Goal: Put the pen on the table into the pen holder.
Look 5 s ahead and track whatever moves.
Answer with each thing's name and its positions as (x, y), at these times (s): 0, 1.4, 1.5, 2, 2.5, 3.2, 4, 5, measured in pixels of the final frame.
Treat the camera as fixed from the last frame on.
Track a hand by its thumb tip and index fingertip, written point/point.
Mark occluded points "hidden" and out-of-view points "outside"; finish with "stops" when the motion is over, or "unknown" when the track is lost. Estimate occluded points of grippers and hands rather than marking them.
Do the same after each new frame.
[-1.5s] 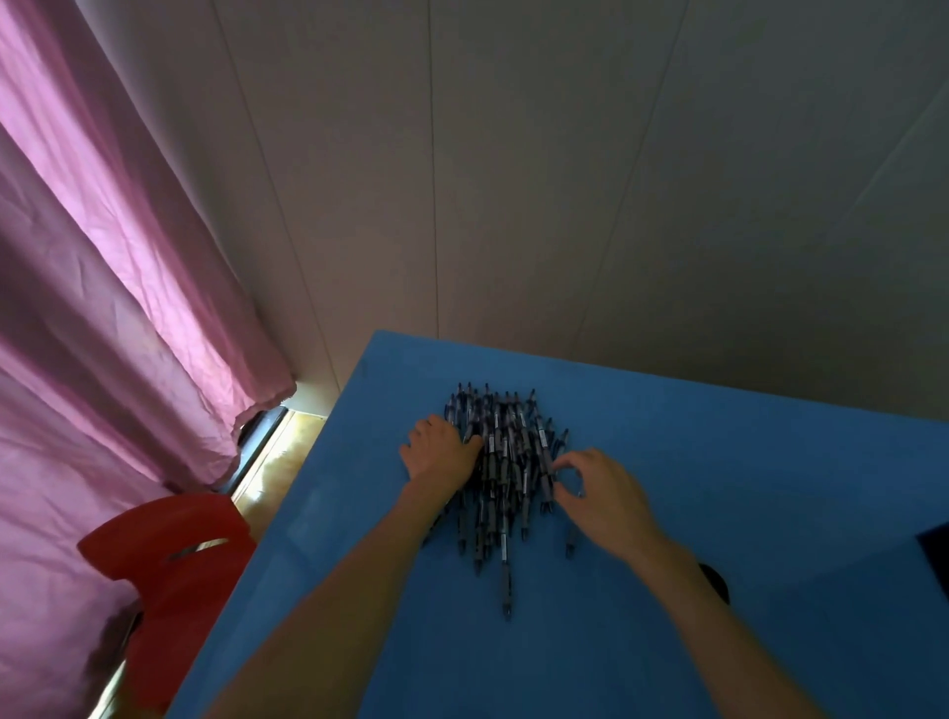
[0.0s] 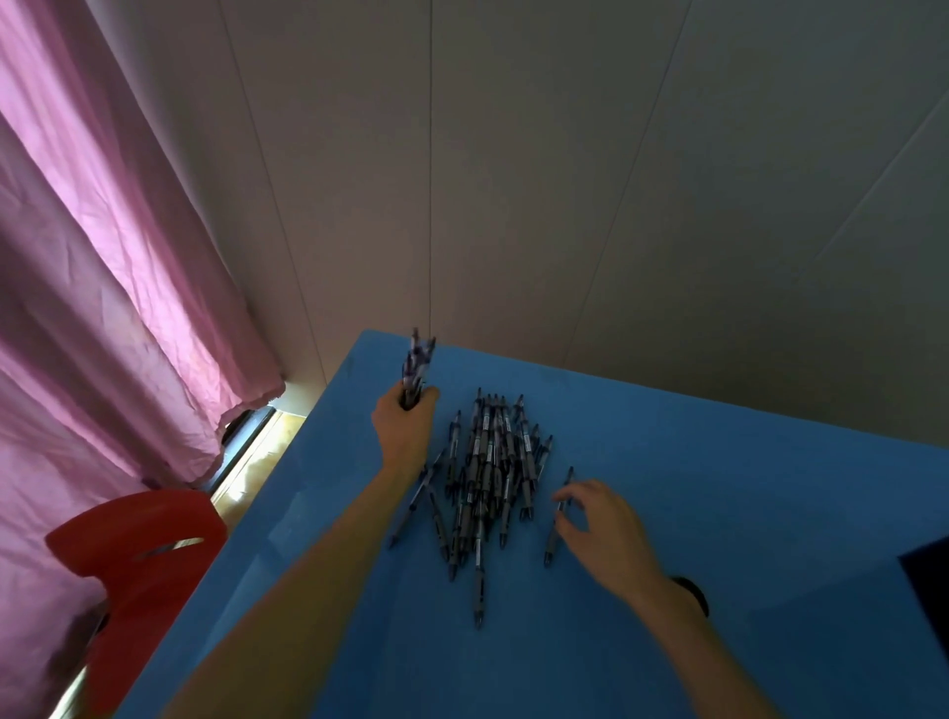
bunch of black pens: (415, 371) (371, 402) (369, 403) (365, 404) (393, 395) (573, 488) outside outside
left hand: (435, 396)/(416, 411) (389, 408)/(384, 427) (386, 398)/(388, 421) (385, 415)/(371, 428) (395, 434)/(385, 432) (564, 529)/(548, 541) outside outside
right hand: (557, 507)/(552, 493) (530, 510)/(520, 499) (528, 509)/(518, 498) (522, 514)/(510, 502) (519, 492)/(508, 482) (718, 623)/(707, 594) outside outside

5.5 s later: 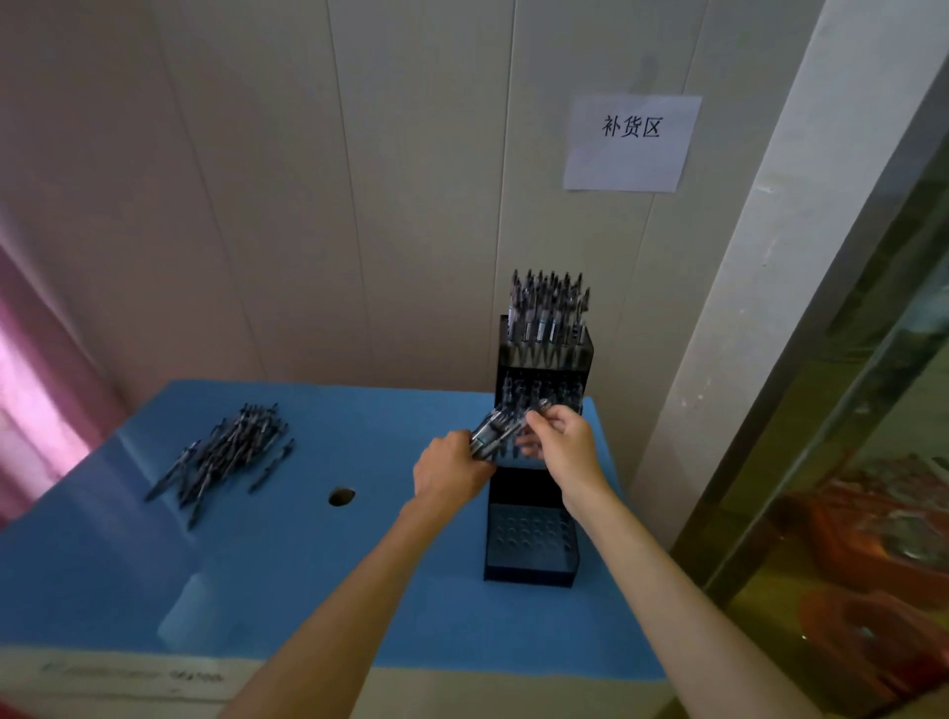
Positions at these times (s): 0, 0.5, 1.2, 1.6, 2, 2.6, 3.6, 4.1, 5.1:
bunch of black pens: (489, 434) (475, 417) (480, 406) (483, 410) (491, 404) (480, 404) (476, 394) (487, 397) (487, 395)
black pen: (519, 422) (529, 397) (512, 417) hidden hidden hidden hidden hidden hidden
black pen: hidden hidden hidden hidden (497, 403) (530, 392) (522, 429) hidden hidden
left hand: (482, 464)/(471, 461) (463, 447)/(458, 449) (471, 436)/(466, 436) (474, 439)/(472, 439) (484, 432)/(484, 432) (476, 421)/(466, 435) (470, 419)/(459, 427) (481, 419)/(473, 429) (482, 420)/(469, 424)
right hand: (530, 415)/(528, 421) (531, 388)/(535, 391) (507, 407)/(517, 419) (505, 423)/(512, 438) (490, 407)/(496, 419) (545, 377)/(549, 378) (514, 422)/(524, 431) (520, 409)/(514, 419) (551, 390)/(556, 387)

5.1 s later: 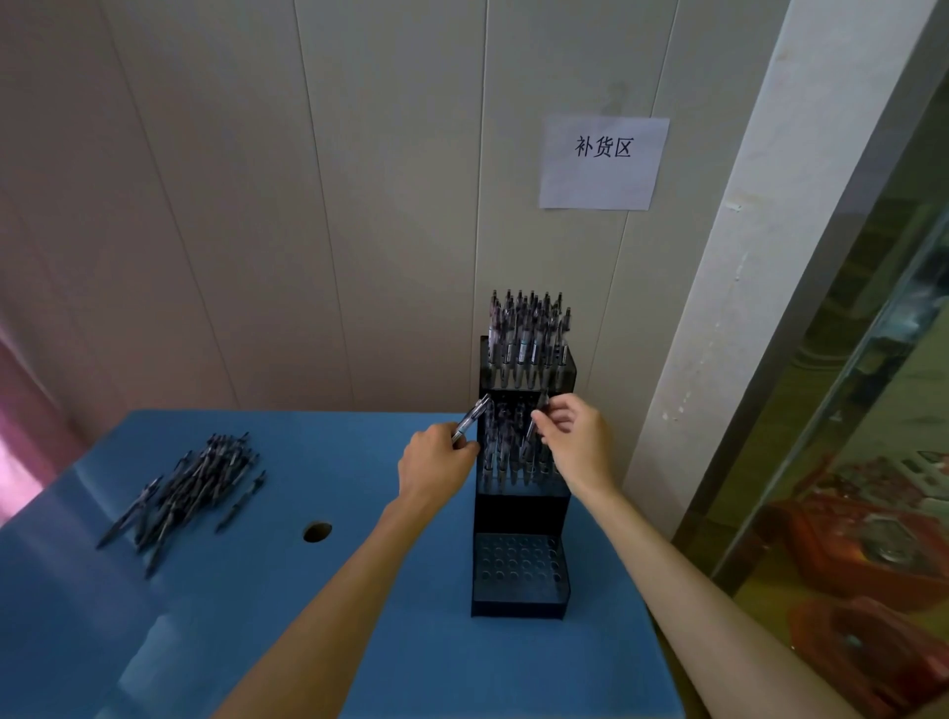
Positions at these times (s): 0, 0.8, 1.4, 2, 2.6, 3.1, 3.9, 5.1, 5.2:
bunch of black pens: (469, 421) (477, 424) (496, 435) (479, 426) (477, 416) (472, 422) (485, 423) hidden hidden
black pen: (534, 421) (525, 461) hidden hidden hidden hidden hidden hidden hidden
black pen: hidden hidden (505, 426) (511, 422) (544, 415) (540, 433) (537, 457) hidden hidden
left hand: (463, 447)/(450, 453) (471, 450)/(460, 457) (487, 450)/(484, 463) (476, 450)/(466, 457) (467, 451)/(458, 453) (458, 454)/(453, 458) (471, 454)/(463, 458) (489, 452)/(489, 440) (487, 449)/(485, 437)
right hand: (535, 414)/(539, 411) (516, 452)/(528, 471) (496, 430)/(499, 438) (528, 410)/(523, 414) (542, 406)/(543, 410) (539, 422)/(541, 428) (530, 447)/(537, 463) (567, 411)/(570, 413) (563, 413)/(567, 414)

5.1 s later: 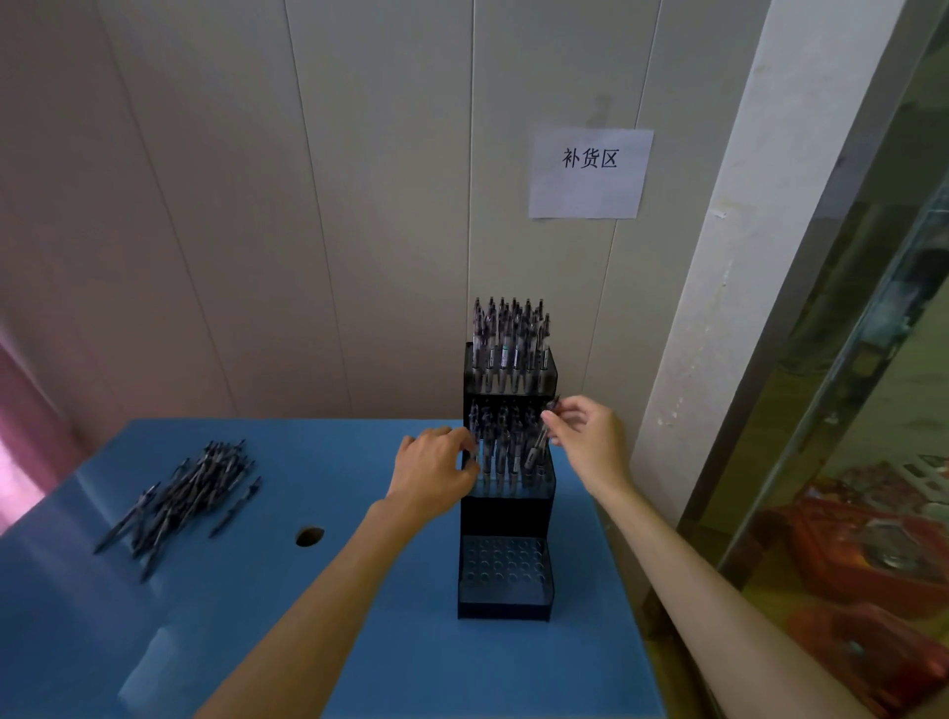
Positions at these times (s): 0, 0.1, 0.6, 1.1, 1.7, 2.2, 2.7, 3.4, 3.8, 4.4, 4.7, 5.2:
bunch of black pens: hidden hidden hidden hidden hidden hidden hidden hidden (126, 503) (129, 488) (156, 478) (143, 475)
left hand: (471, 454)/(471, 442) (468, 451)/(468, 440) (464, 451)/(467, 441) (455, 454)/(455, 445) (293, 510)/(291, 489) (38, 572)/(54, 543) outside/(18, 535) (78, 517)/(81, 511) (124, 517)/(107, 525) (135, 499)/(122, 514) (168, 485)/(152, 491) (139, 496)/(137, 498)
right hand: (546, 414)/(549, 416) (542, 415)/(546, 416) (528, 436)/(534, 436) (515, 469)/(516, 475) (351, 500)/(353, 485) (131, 541)/(148, 521) (88, 547)/(111, 528) (129, 507)/(148, 496) (152, 506)/(164, 499) (176, 497)/(186, 490) (189, 509)/(201, 500) (194, 521)/(201, 515)

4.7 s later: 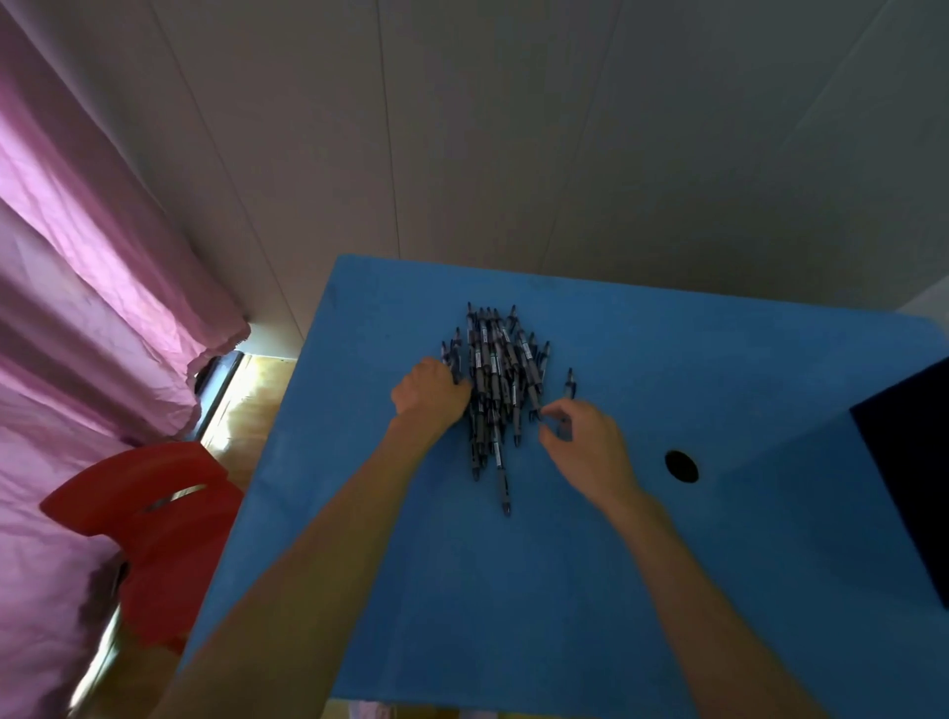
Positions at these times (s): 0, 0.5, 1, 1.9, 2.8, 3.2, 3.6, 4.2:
bunch of black pens: (449, 363) (435, 360) (451, 401) (430, 325) (436, 353) (381, 352) (359, 386) (366, 391)
left hand: (467, 375)/(434, 376) (433, 387)/(425, 387) (469, 428)/(436, 430) (442, 337)/(416, 352) (440, 379)/(416, 386) (398, 357)/(387, 376) (384, 376)/(372, 396) (391, 385)/(381, 406)
right hand: (542, 425)/(543, 409) (547, 441)/(544, 429) (550, 440)/(546, 426) (559, 434)/(553, 420) (539, 429)/(533, 416) (501, 409)/(495, 394) (470, 427)/(465, 410) (483, 445)/(479, 427)

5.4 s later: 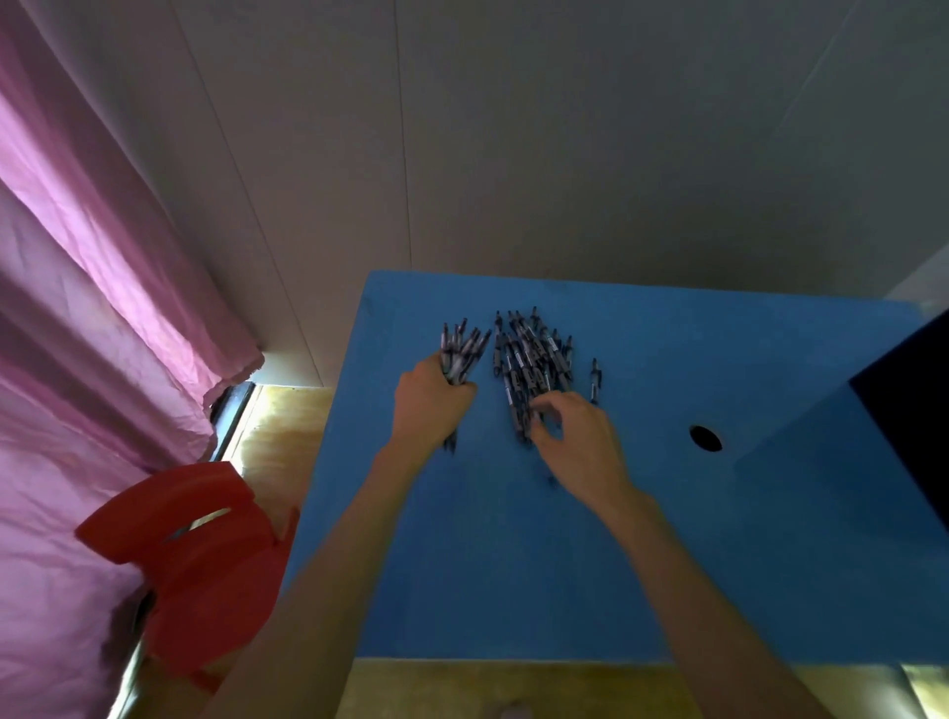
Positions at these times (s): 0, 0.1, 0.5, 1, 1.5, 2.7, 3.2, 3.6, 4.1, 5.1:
bunch of black pens: (460, 359) (479, 361) (603, 384) (948, 467) outside outside outside outside outside outside
left hand: (462, 390)/(454, 389) (482, 396)/(472, 393) (597, 425)/(582, 421) (926, 513)/(932, 517) outside outside outside outside outside outside
right hand: (536, 419)/(531, 403) (554, 422)/(551, 405) (702, 467)/(699, 446) outside outside outside outside outside outside outside

